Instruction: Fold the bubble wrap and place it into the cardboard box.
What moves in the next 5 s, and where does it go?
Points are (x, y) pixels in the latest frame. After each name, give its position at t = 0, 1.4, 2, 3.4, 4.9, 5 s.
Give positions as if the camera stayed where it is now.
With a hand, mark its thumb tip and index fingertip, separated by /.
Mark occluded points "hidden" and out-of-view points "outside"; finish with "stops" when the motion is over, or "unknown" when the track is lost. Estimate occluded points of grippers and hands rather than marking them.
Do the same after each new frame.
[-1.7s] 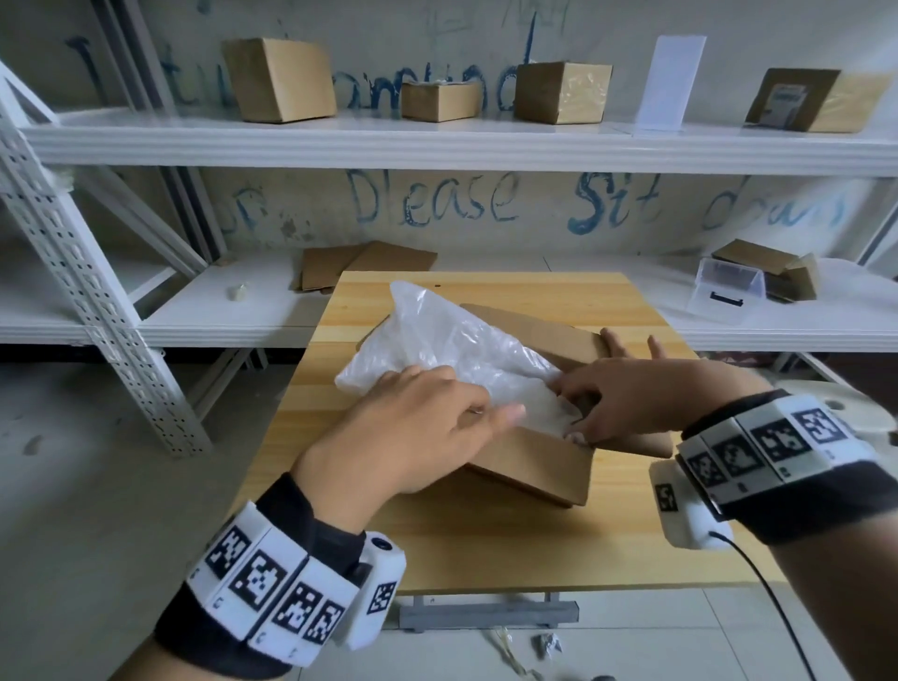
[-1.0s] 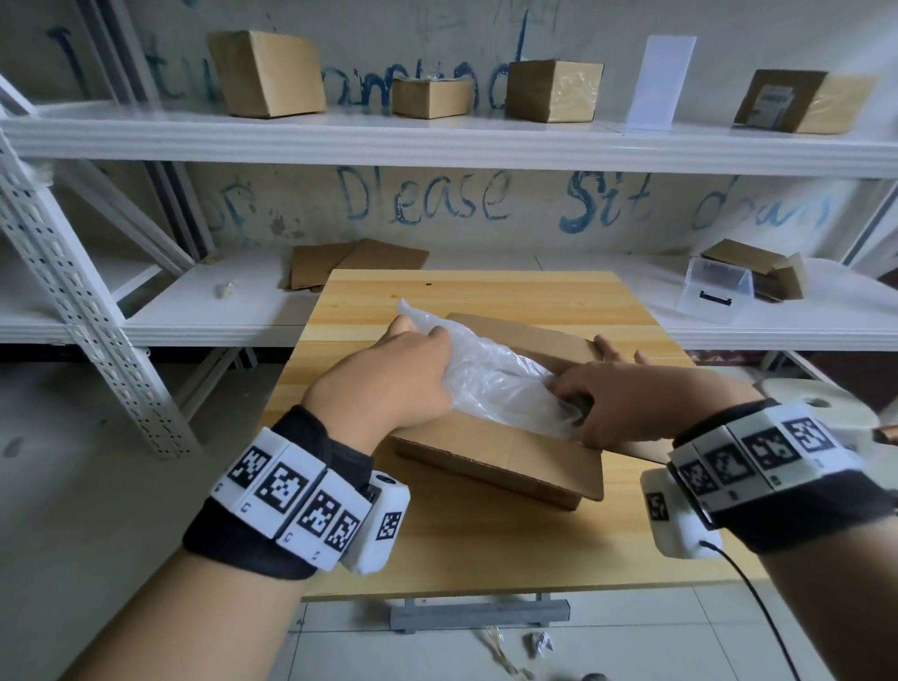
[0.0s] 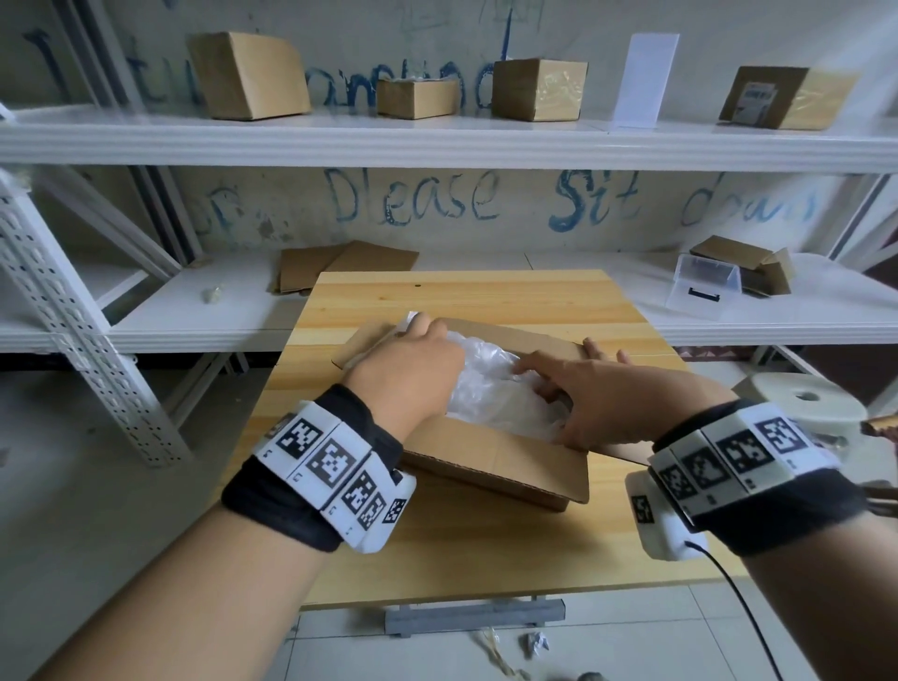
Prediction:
clear bubble wrap: (488, 386) (501, 404) (477, 392) (478, 398) (475, 394) (475, 391)
left hand: (429, 370)/(447, 360) (445, 395)/(498, 371) (426, 379)/(423, 371) (432, 407)/(396, 400) (468, 439)/(418, 457) (471, 439)/(429, 449)
right hand: (552, 435)/(511, 366) (546, 420)/(502, 373) (545, 423)/(506, 374) (514, 453)/(535, 397) (502, 443)/(524, 413) (501, 444)/(529, 438)

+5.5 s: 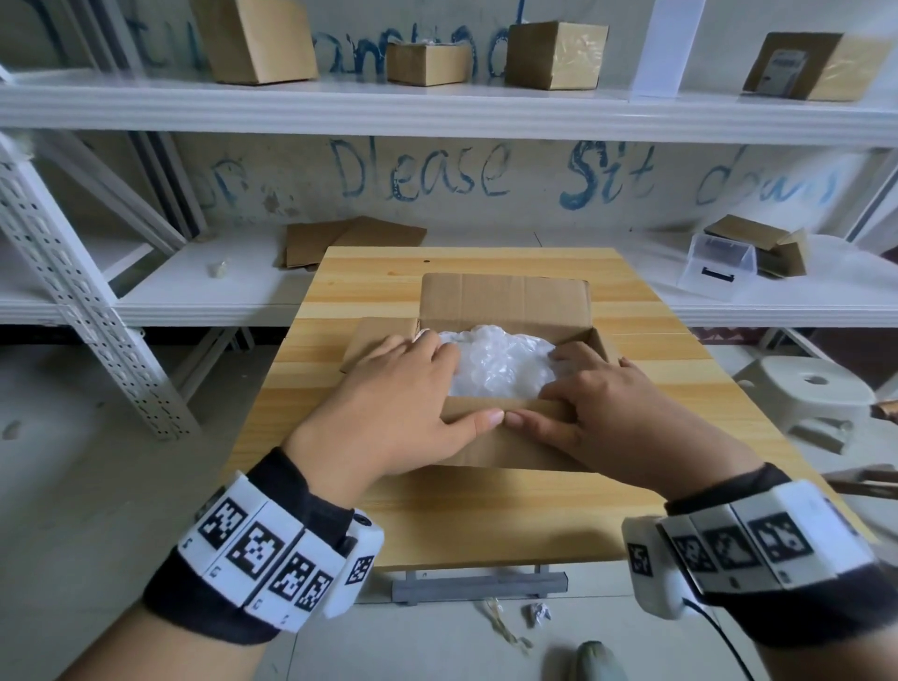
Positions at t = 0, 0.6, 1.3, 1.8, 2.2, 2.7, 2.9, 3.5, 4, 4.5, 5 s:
clear bubble wrap: (494, 364) (492, 362) (498, 365) (497, 373) (496, 373) (509, 373) (504, 372) (494, 373) stops
left hand: (499, 413)/(454, 371) (496, 456)/(467, 379) (499, 458)/(488, 346) (498, 458)/(492, 342) (501, 457)/(477, 353) (503, 458)/(479, 345) (500, 465)/(473, 340) (456, 408)/(416, 418) (458, 405)/(446, 382) (460, 402)/(439, 381) (466, 452)/(461, 391)
right hand: (512, 414)/(555, 437) (522, 383)/(518, 370) (504, 397)/(503, 345) (510, 398)/(484, 342) (500, 391)/(494, 347) (571, 355)/(581, 387) (552, 385)/(590, 418) (545, 377)/(594, 421) (544, 365)/(585, 411) (535, 376)/(573, 423) (547, 366)/(581, 397)

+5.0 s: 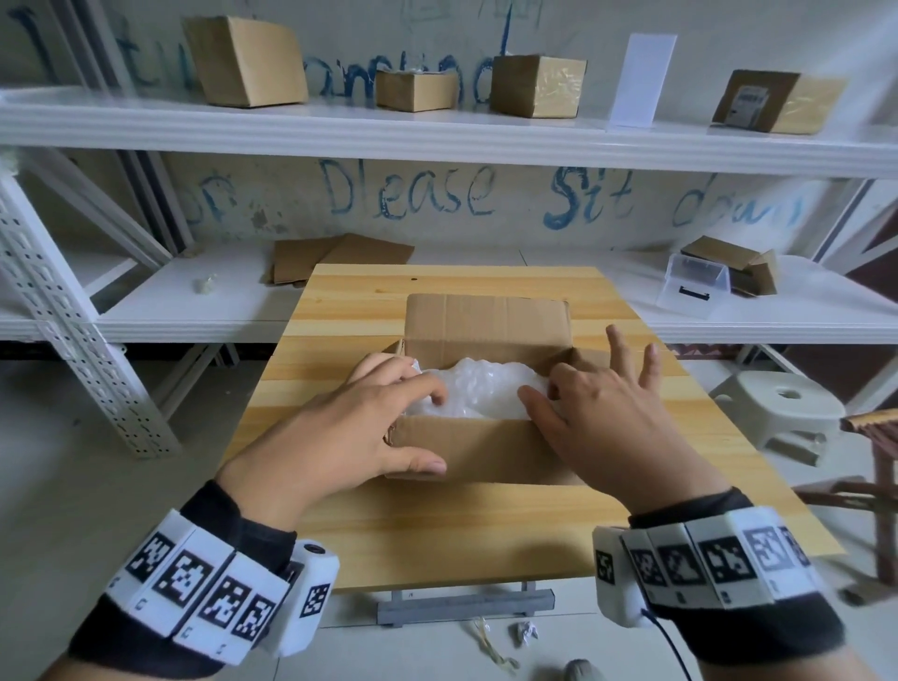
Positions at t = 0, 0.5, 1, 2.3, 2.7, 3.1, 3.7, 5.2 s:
clear bubble wrap: (481, 389) (480, 389) (479, 388) (451, 386) (446, 383) (448, 371) (449, 368) (483, 385)
left hand: (452, 470)/(447, 410) (465, 466)/(411, 455) (467, 473)/(409, 439) (465, 463)/(423, 377) (466, 467)/(456, 375) unknown
right hand: (530, 385)/(563, 415) (530, 391)/(553, 434) (534, 400)/(552, 387) (467, 389)/(462, 375) (465, 388)/(459, 368) (436, 403)/(451, 366) (467, 379)/(471, 372) (505, 271)/(536, 370)

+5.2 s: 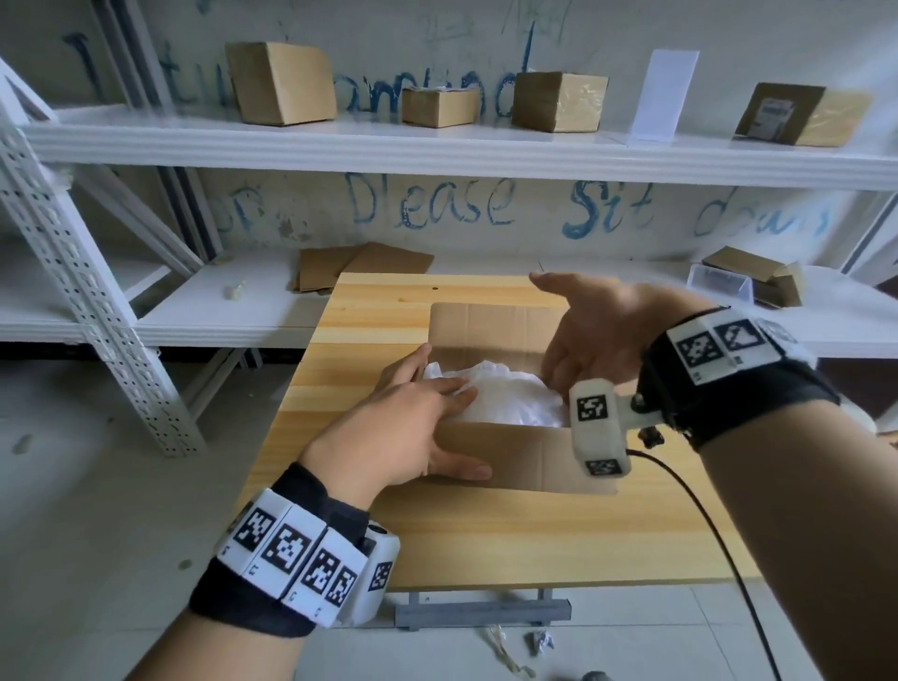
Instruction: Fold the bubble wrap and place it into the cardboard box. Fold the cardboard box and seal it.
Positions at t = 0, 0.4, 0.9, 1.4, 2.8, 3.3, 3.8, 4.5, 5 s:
clear bubble wrap: (505, 396) (495, 399) (485, 401) (491, 400) stops
cardboard box with red tape: (511, 424) (504, 425) (498, 424) (499, 423) (503, 422) (506, 421) (496, 418) (488, 415) (484, 418)
left hand: (497, 478)/(477, 385) (492, 474)/(474, 384) (490, 475)/(474, 385) (467, 460)/(477, 378) (475, 425)/(441, 401) (466, 417)/(422, 342) (401, 372)/(391, 327) (424, 392)/(426, 352) (361, 431)/(427, 385)
right hand: (528, 286)/(556, 382) (464, 334)/(502, 407) (451, 314)/(470, 390) (405, 333)/(431, 387) (533, 394)/(565, 438) (586, 399)/(604, 399) (597, 408)/(653, 341) (598, 378)/(571, 364) (608, 380)/(556, 381)

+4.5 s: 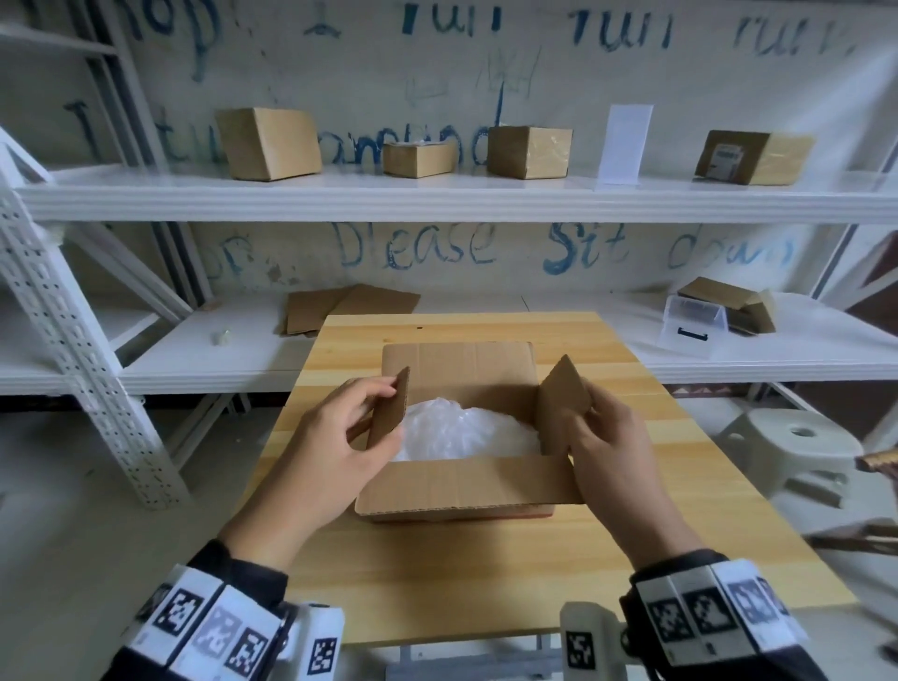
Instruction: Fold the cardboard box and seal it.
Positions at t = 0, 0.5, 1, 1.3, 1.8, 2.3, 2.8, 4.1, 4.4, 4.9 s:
left hand: (402, 433)/(403, 393) (341, 475)/(406, 425) (395, 418)/(401, 392) (395, 418)/(383, 343) (399, 422)/(358, 327) (434, 459)/(418, 431) (443, 476)/(425, 424) (433, 483)/(417, 387) (431, 483)/(416, 388) (458, 484)/(419, 380)
right hand: (571, 412)/(544, 400) (581, 414)/(531, 417) (542, 435)/(535, 386) (540, 427)/(530, 387) (538, 430)/(526, 403) (519, 430)/(507, 410) (519, 427)/(505, 418) (519, 426)/(515, 395) stops

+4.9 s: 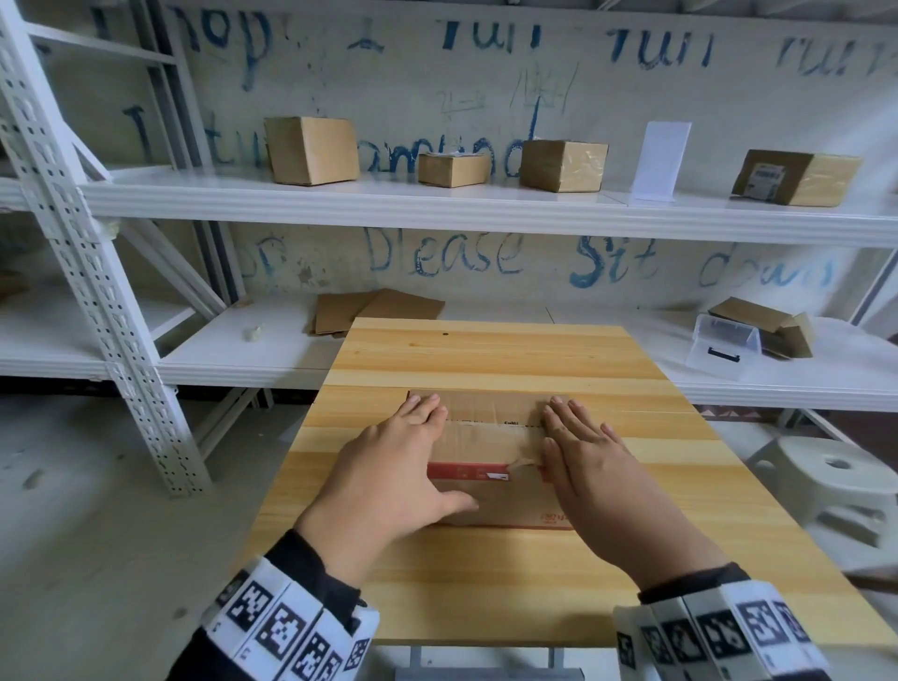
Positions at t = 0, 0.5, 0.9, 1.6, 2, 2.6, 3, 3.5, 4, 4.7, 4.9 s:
left hand: (485, 490)/(450, 384) (449, 486)/(447, 396) (495, 476)/(446, 384) (436, 496)/(450, 393) (451, 491)/(451, 389) stops
right hand: (549, 438)/(543, 400) (547, 435)/(543, 398) (546, 437)/(540, 400) (545, 436)/(541, 398) (532, 438)/(541, 394) (524, 444)/(546, 391) stops

